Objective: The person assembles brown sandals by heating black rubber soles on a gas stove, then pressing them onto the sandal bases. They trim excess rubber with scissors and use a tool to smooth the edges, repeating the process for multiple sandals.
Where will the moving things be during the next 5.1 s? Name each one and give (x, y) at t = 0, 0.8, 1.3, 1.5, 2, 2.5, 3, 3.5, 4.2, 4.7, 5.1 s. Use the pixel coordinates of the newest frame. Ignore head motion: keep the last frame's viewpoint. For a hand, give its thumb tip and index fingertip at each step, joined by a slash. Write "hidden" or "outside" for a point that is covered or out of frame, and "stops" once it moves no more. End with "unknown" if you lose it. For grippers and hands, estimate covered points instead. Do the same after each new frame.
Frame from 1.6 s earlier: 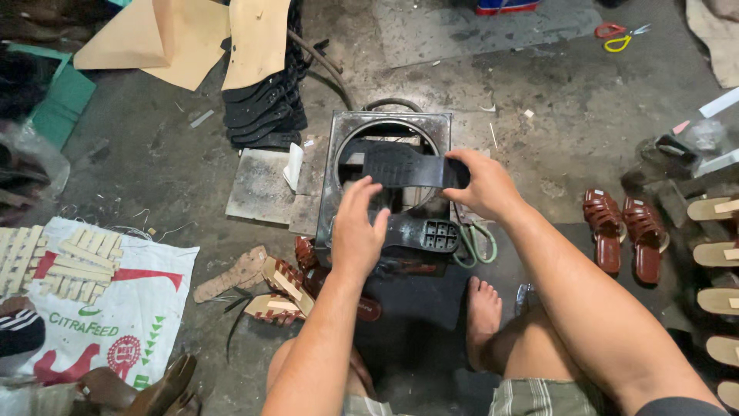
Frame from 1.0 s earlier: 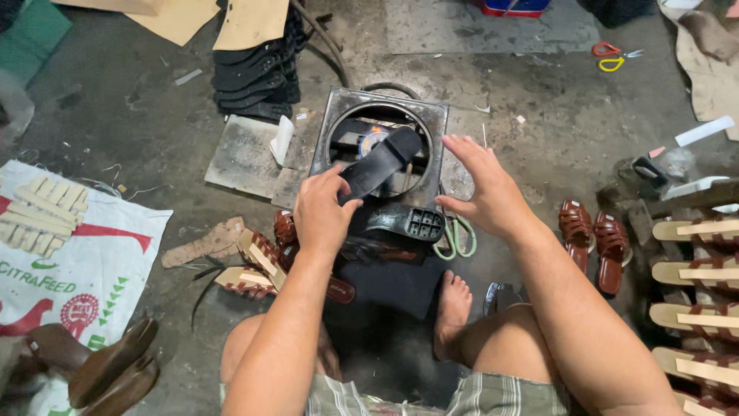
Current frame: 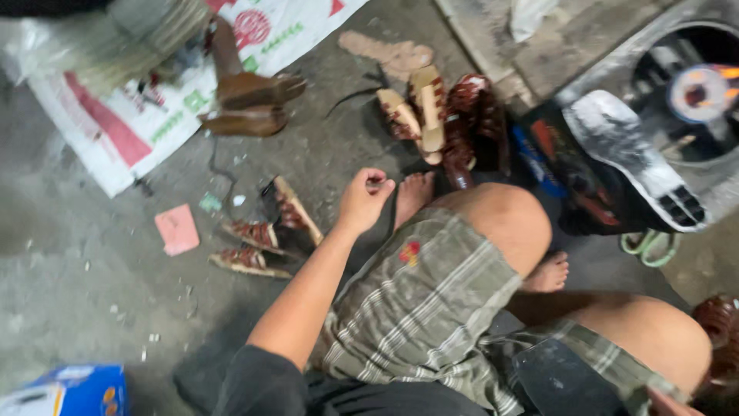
black rubber sole: (566, 381) (591, 390) (591, 390) (591, 390) (591, 390) (591, 390) (591, 390) (591, 390) (588, 379) outside outside
brown strappy sandal: (297, 210) (463, 128) outside outside outside outside (669, 295) (608, 321) (589, 336) (602, 357) (642, 391)
left hand: (401, 183)/(392, 173) (393, 136)/(399, 121) (666, 175)/(713, 155) (601, 204)/(623, 155) (601, 227)/(600, 188) (596, 224)/(599, 182) (729, 218)/outside (693, 264)/(700, 217) (606, 263)/(618, 234) (625, 286)/(636, 262) (637, 333)/(686, 310)
right hand: (641, 338)/(661, 315) (695, 320)/(724, 302) outside outside (702, 1)/outside outside (731, 316)/(705, 282) (598, 401)/(554, 379) outside outside outside

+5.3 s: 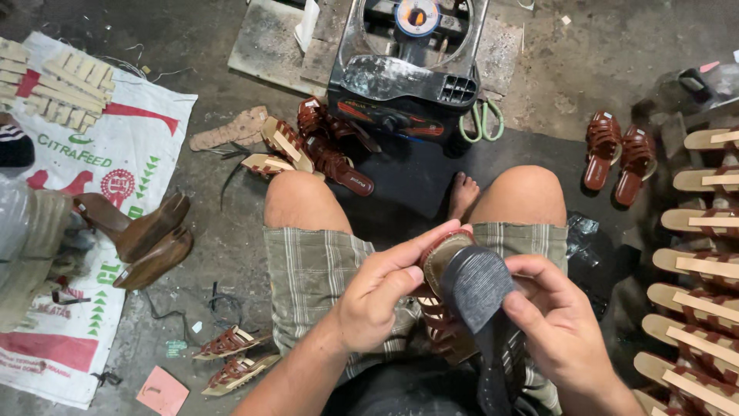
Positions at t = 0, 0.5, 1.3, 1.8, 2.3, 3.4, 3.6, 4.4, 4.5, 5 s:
black rubber sole: (491, 327) (482, 326) (460, 328) (481, 280) (485, 303) (462, 304) (449, 296) (437, 289) stops
brown strappy sandal: (440, 298) (439, 319) (436, 336) (486, 238) (468, 275) (486, 256) (471, 246) (465, 227) stops
left hand: (417, 274)/(456, 226) (419, 284)/(459, 229) (453, 296)/(454, 248) (386, 281)/(359, 227) (458, 335)/(419, 262) (463, 276)/(466, 256) (446, 259)/(450, 245) (441, 238)/(445, 220) stops
right hand: (511, 299)/(502, 266) (492, 293)/(487, 262) (477, 312)/(473, 267) (566, 291)/(570, 274) (524, 264)/(528, 251) (509, 280)/(515, 264) (508, 271)/(510, 256) (479, 261)/(490, 240) (481, 258)/(492, 235) (482, 250)/(481, 229)

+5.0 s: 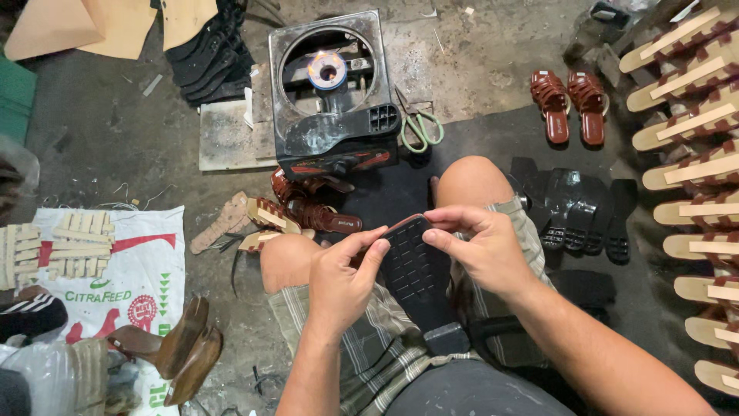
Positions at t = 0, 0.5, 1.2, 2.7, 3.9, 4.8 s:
black rubber sole: (423, 287) (423, 286) (382, 264) (438, 242) (433, 246) (398, 267)
brown strappy sandal: (404, 222) (405, 222) (383, 293) (438, 250) (452, 248) (398, 281)
left hand: (385, 241)/(383, 228) (388, 241)/(387, 226) (287, 262)/(279, 240) (437, 252)/(431, 239) (420, 343)/(393, 292) (407, 285)/(377, 262)
right hand: (431, 236)/(425, 217) (429, 222)/(420, 216) (463, 317)/(440, 249) (488, 251)/(470, 232) (443, 339)/(421, 290) (413, 279)/(399, 261)

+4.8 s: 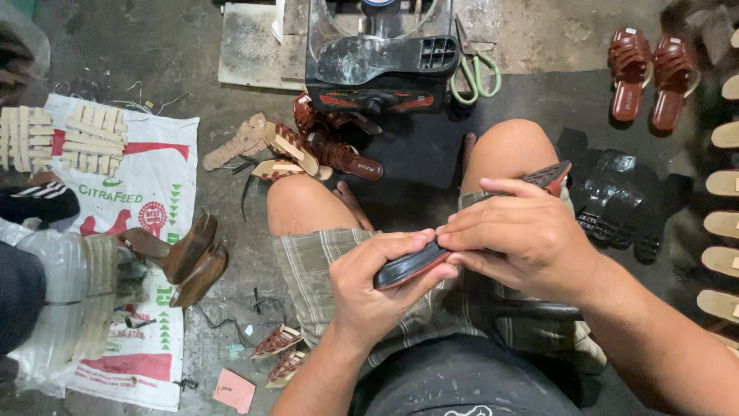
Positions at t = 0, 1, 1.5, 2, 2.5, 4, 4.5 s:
black rubber sole: (445, 246) (451, 198) hidden hidden hidden hidden (398, 264)
brown strappy sandal: (441, 261) (463, 208) (447, 202) (432, 240) (420, 265) (392, 35) (377, 263)
left hand: (452, 269)/(423, 238) (381, 240)/(387, 216) (440, 238)/(421, 206) (404, 240)/(411, 202) (394, 211)/(408, 205) (353, 86)/(312, 67) (382, 233)/(355, 175)
right hand: (457, 260)/(446, 239) (463, 288)/(472, 264) (463, 222)/(447, 209) (460, 254)/(442, 245) (444, 280)/(430, 264) (426, 88)/(423, 87) (500, 316)/(457, 292)

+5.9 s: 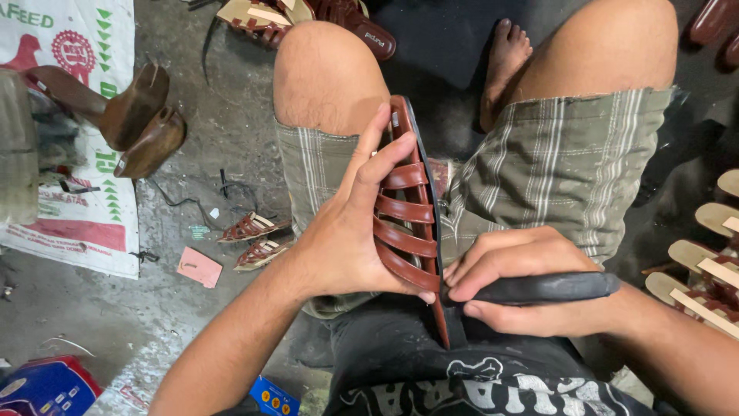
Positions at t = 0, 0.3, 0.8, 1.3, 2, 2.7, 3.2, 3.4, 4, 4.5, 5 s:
black rubber sole: (436, 225) (441, 232) (447, 236) (434, 246) (434, 256) (439, 258) (444, 267) (448, 268) (486, 246) (495, 252) (484, 221)
brown strappy sandal: (411, 222) (414, 230) (420, 236) (408, 242) (405, 252) (411, 262) (416, 268) (421, 271) (454, 241) (461, 252) (456, 220)
black-handled edge tool: (533, 289) (557, 286) (592, 274) (626, 301) (591, 283) (612, 278) hidden hidden hidden hidden outside
left hand: (430, 300)/(405, 137) (433, 288)/(407, 147) (434, 271)/(415, 155) (422, 302)/(362, 118) (417, 282)/(385, 121) (421, 256)/(394, 124) (418, 244)/(401, 134) (434, 239)/(413, 127) (470, 245)/(463, 139) (476, 237)/(471, 161) (466, 151)/(467, 98)
right hand: (475, 308)/(465, 296) (472, 300)/(468, 285) (479, 288)/(473, 274) (482, 296)/(476, 280) (471, 280)/(464, 265) (475, 264)/(471, 248) (480, 255)/(474, 240) (480, 253)/(472, 239) (521, 261)/(517, 248) (530, 257)/(532, 244) (517, 158)/(510, 140)

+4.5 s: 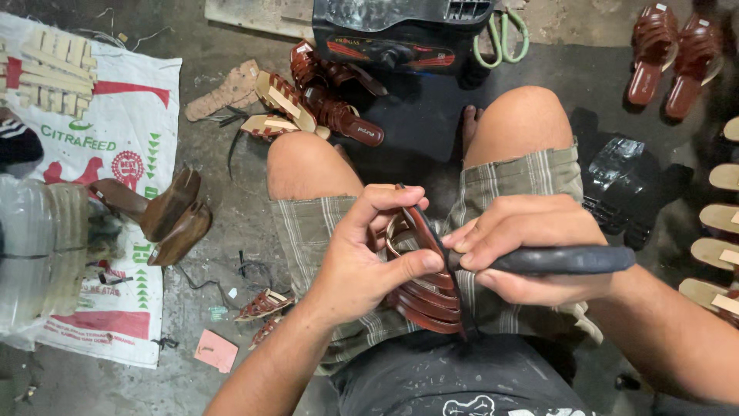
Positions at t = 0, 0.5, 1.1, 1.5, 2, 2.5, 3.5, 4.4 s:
black rubber sole: (451, 272) (449, 250) (447, 249) (452, 256) (436, 255) (457, 251) hidden (453, 293)
brown strappy sandal: (424, 275) (426, 252) (422, 248) (427, 257) (416, 260) (421, 244) (416, 251) (437, 289)
black-handled edge tool: (545, 260) (519, 171) (518, 216) (527, 221) (530, 189) (617, 282) (542, 317) (540, 304)
left hand: (436, 262)/(420, 201) (423, 194)/(419, 153) (425, 236)/(406, 150) (439, 252)/(418, 159) (410, 204)/(407, 157) (463, 312)/(468, 171) (457, 343)/(457, 310) (454, 353)/(462, 258)
right hand: (480, 273)/(475, 260) (460, 194)/(451, 181) (471, 237)/(463, 228) (476, 251)/(465, 238) (474, 220)/(464, 208) (542, 310)/(532, 291) (499, 341)/(491, 331) (500, 343)/(488, 333)

